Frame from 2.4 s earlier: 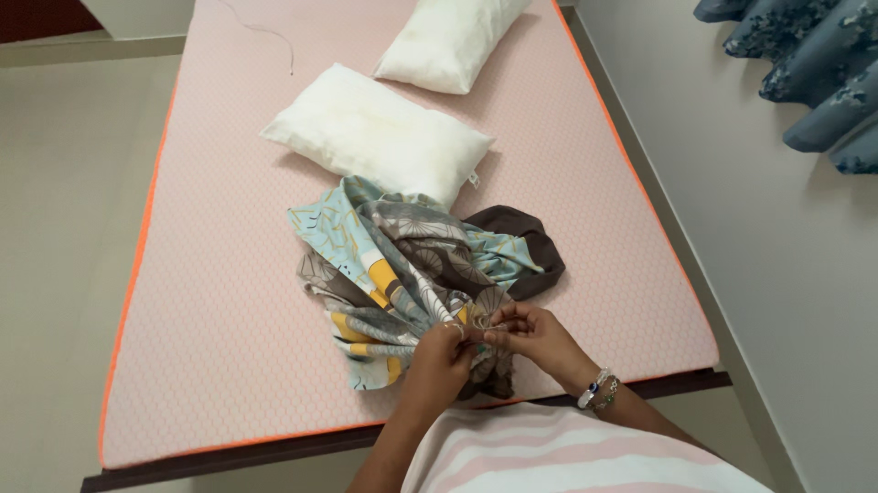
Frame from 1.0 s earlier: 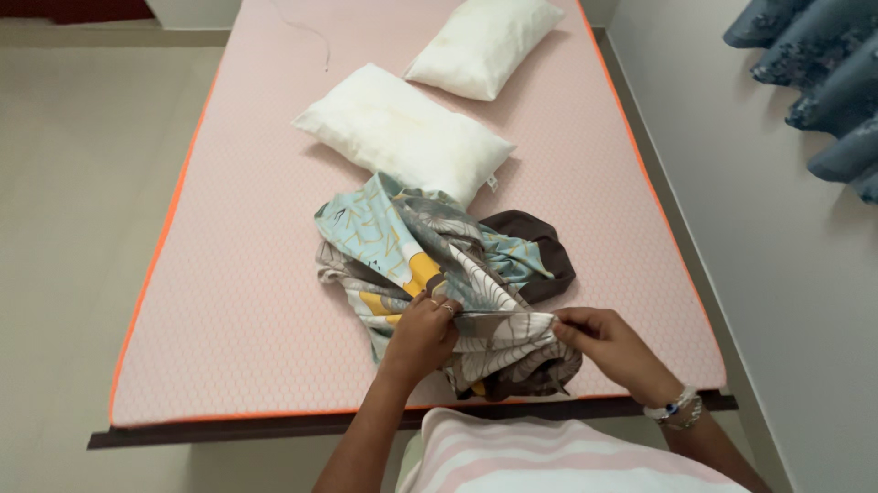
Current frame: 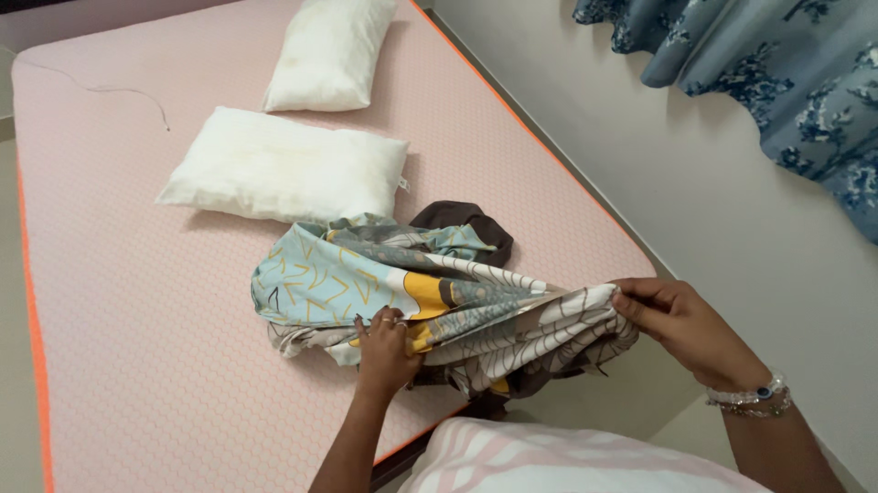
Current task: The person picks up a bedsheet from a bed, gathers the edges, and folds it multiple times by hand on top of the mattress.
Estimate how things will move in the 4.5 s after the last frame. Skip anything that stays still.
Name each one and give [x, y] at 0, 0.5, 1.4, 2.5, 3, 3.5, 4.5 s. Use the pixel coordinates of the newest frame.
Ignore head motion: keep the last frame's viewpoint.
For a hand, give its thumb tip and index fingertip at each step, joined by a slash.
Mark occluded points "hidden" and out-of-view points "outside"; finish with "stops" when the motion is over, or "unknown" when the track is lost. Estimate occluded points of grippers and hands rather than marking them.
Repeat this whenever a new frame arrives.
patterned blue and brown bedsheet: [432, 304] [437, 303] [436, 304] [436, 302] [432, 303] [404, 295] [429, 310]
left hand: [423, 347]/[408, 327] [385, 334]/[364, 316] [356, 340]/[357, 327] [351, 350]/[355, 333] [386, 337]/[389, 326] [465, 340]/[473, 330] [373, 314]/[370, 292]
right hand: [618, 300]/[600, 299] [627, 290]/[608, 288] [628, 281]/[619, 272] [645, 271]/[637, 267] [612, 288]/[611, 270] [487, 355]/[476, 324] [552, 294]/[534, 274]

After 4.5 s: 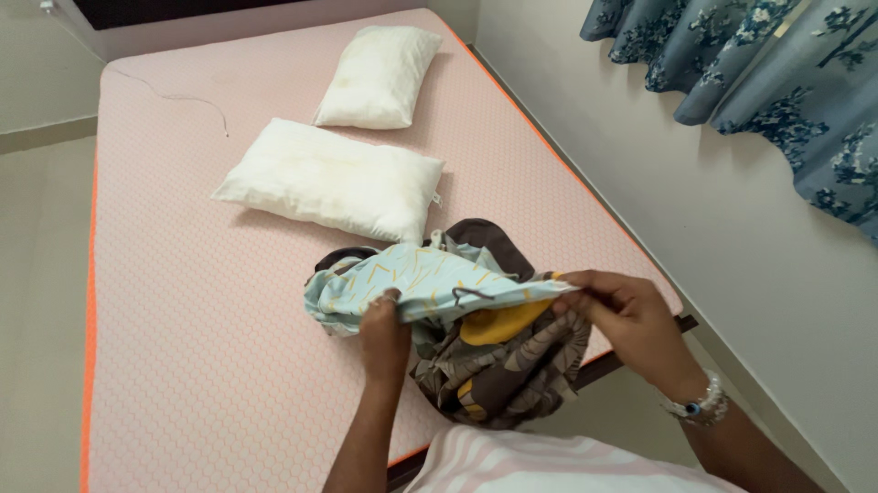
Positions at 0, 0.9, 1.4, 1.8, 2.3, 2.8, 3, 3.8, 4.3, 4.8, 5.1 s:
patterned blue and brown bedsheet: [453, 312] [464, 313] [456, 322] [450, 318] [450, 319] [464, 323] [462, 323] [459, 328] [430, 323] [422, 321] [420, 324]
left hand: [398, 316]/[398, 295] [401, 281]/[407, 267] [421, 326]/[428, 313] [457, 367]/[454, 357] [456, 359]/[445, 352] [396, 329]/[398, 319] [391, 334]/[395, 325] [413, 334]/[412, 328] [494, 316]/[495, 313] [491, 293]/[495, 289] [482, 308]/[483, 302]
right hand: [572, 300]/[555, 281] [624, 256]/[616, 245] [614, 278]/[604, 267] [606, 277]/[598, 267] [601, 270]/[591, 258] [632, 263]/[623, 254] [634, 265]/[622, 257] [622, 272]/[622, 259] [525, 330]/[514, 298] [508, 307]/[502, 303] [512, 310]/[508, 305]

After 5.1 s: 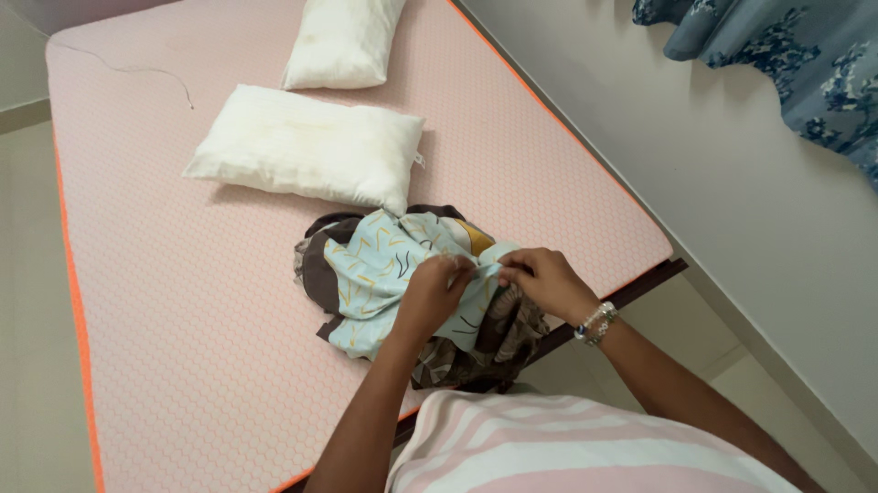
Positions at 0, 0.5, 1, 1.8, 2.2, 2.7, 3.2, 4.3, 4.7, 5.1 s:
patterned blue and brown bedsheet: [409, 294] [429, 295] [435, 297] [440, 296] [439, 289] [435, 292] [438, 291] [432, 290] stops
left hand: [471, 274]/[472, 267] [429, 297]/[429, 290] [432, 336]/[430, 328] [440, 303]/[426, 298] [426, 341]/[429, 323] [459, 351]/[452, 338] [426, 318]/[421, 316] [438, 312]/[435, 308] [452, 305]/[443, 300] [445, 314]/[439, 309]
right hand: [502, 274]/[498, 269] [532, 278]/[522, 273] [553, 268]/[543, 266] [554, 269]/[543, 268] [547, 256]/[537, 255] [535, 250]/[526, 249] [549, 244]/[539, 244] [534, 256]/[525, 252] stops

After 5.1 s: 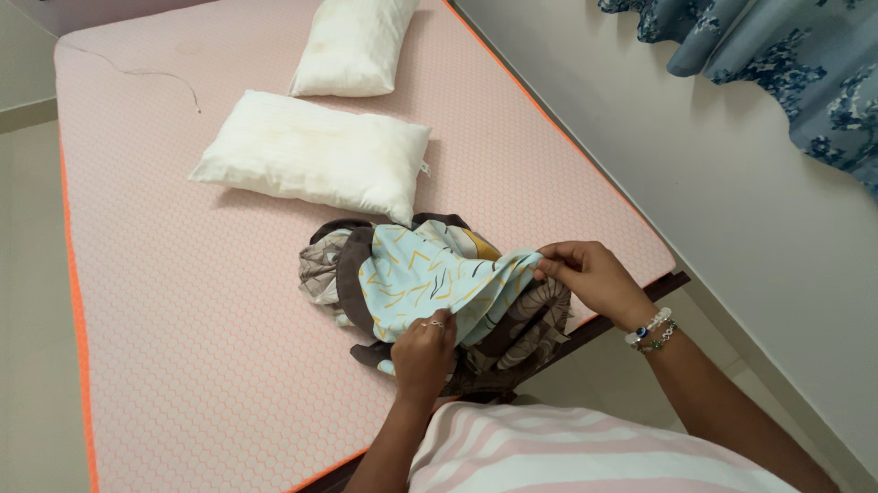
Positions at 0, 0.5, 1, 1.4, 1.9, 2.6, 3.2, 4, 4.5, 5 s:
patterned blue and brown bedsheet: [439, 297] [440, 303] [437, 304] [439, 302] [448, 300] [441, 289] [452, 267] [483, 254] [486, 256] [496, 253]
left hand: [453, 319]/[446, 314] [414, 325]/[410, 315] [411, 358]/[422, 330] [440, 367]/[443, 346] [419, 343]/[425, 334] [421, 299]/[425, 294] [496, 293]/[504, 288] [547, 263]/[543, 256] [529, 283]/[519, 277] [496, 276]/[488, 280]
right hand: [541, 263]/[532, 261] [540, 264]/[530, 262] [540, 256]/[532, 253] [546, 254]/[536, 252] [576, 236]/[569, 235] [557, 238]/[545, 238] [521, 294]/[507, 286] [566, 252]/[560, 257] [578, 245]/[568, 248] [587, 234]/[574, 235]

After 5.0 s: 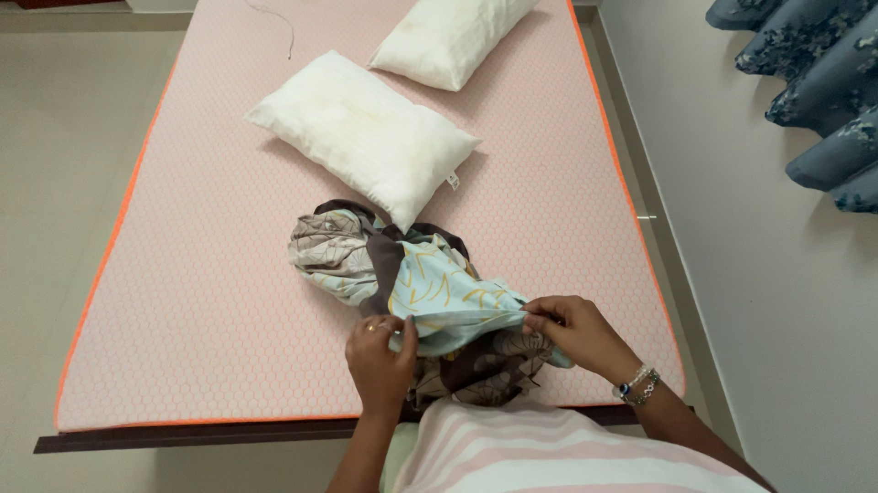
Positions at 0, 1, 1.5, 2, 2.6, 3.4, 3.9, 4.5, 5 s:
patterned blue and brown bedsheet: [425, 301] [436, 309] [437, 315] [435, 312] [431, 312] [423, 324] [416, 332] [414, 329] [400, 322]
left hand: [409, 325]/[402, 325] [424, 325]/[425, 308] [428, 331]/[441, 277] [409, 247]/[404, 255] [416, 337]/[424, 311] [343, 317]/[346, 304] [340, 357]/[349, 353] [403, 358]/[401, 352] [424, 405]/[407, 360]
right hand: [531, 321]/[524, 315] [553, 326]/[545, 317] [554, 344]/[545, 337] [551, 347]/[543, 342] [542, 343]/[536, 338] [545, 317]/[538, 314] [542, 333]/[538, 328] [539, 388]/[537, 380] [517, 380]/[515, 373]

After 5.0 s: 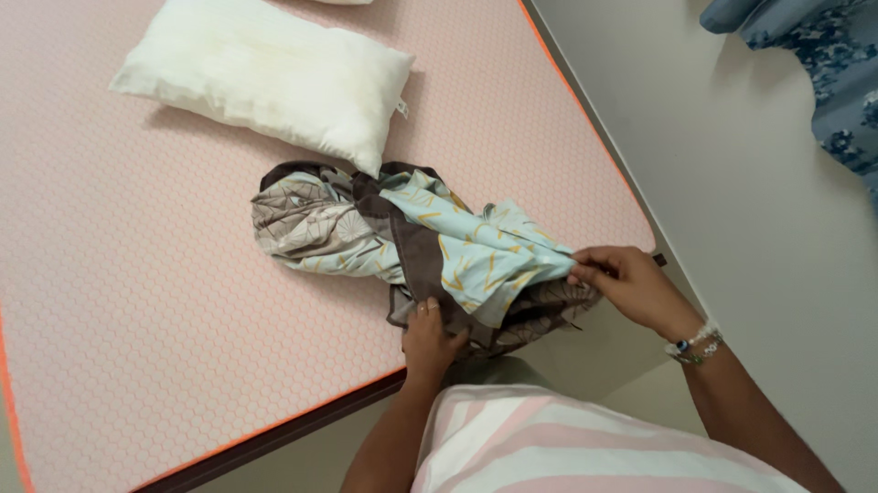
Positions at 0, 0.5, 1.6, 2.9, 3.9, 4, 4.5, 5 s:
patterned blue and brown bedsheet: [425, 260] [408, 267] [393, 259] [421, 258] [421, 259] [425, 258] [431, 259] [446, 257]
left hand: [464, 331]/[434, 297] [389, 324]/[391, 301] [434, 310]/[426, 309] [408, 327]/[371, 307] [394, 311]/[391, 303] [381, 311]/[382, 309] [327, 279]/[325, 277] [273, 220]/[275, 219]
right hand: [576, 270]/[566, 266] [500, 199]/[493, 194] [447, 216]/[441, 208] [524, 197]/[517, 189] [539, 214]/[528, 208] [544, 211]/[533, 205] [560, 206]/[550, 202] [585, 170]/[580, 158]

